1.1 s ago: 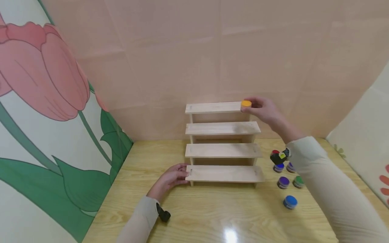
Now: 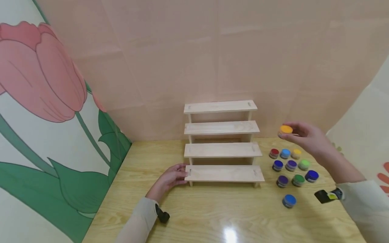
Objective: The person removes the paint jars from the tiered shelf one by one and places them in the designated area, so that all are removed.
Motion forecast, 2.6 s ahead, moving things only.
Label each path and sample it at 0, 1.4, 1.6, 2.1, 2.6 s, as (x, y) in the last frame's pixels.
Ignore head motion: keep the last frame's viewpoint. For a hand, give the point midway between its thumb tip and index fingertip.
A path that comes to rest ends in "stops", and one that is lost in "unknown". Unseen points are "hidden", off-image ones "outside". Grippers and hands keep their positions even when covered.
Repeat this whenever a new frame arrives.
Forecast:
orange-lidded paint jar: (286, 131) (312, 175) (312, 179) (311, 188) (306, 196)
right hand: (290, 130) (316, 174) (316, 178) (315, 188) (311, 194)

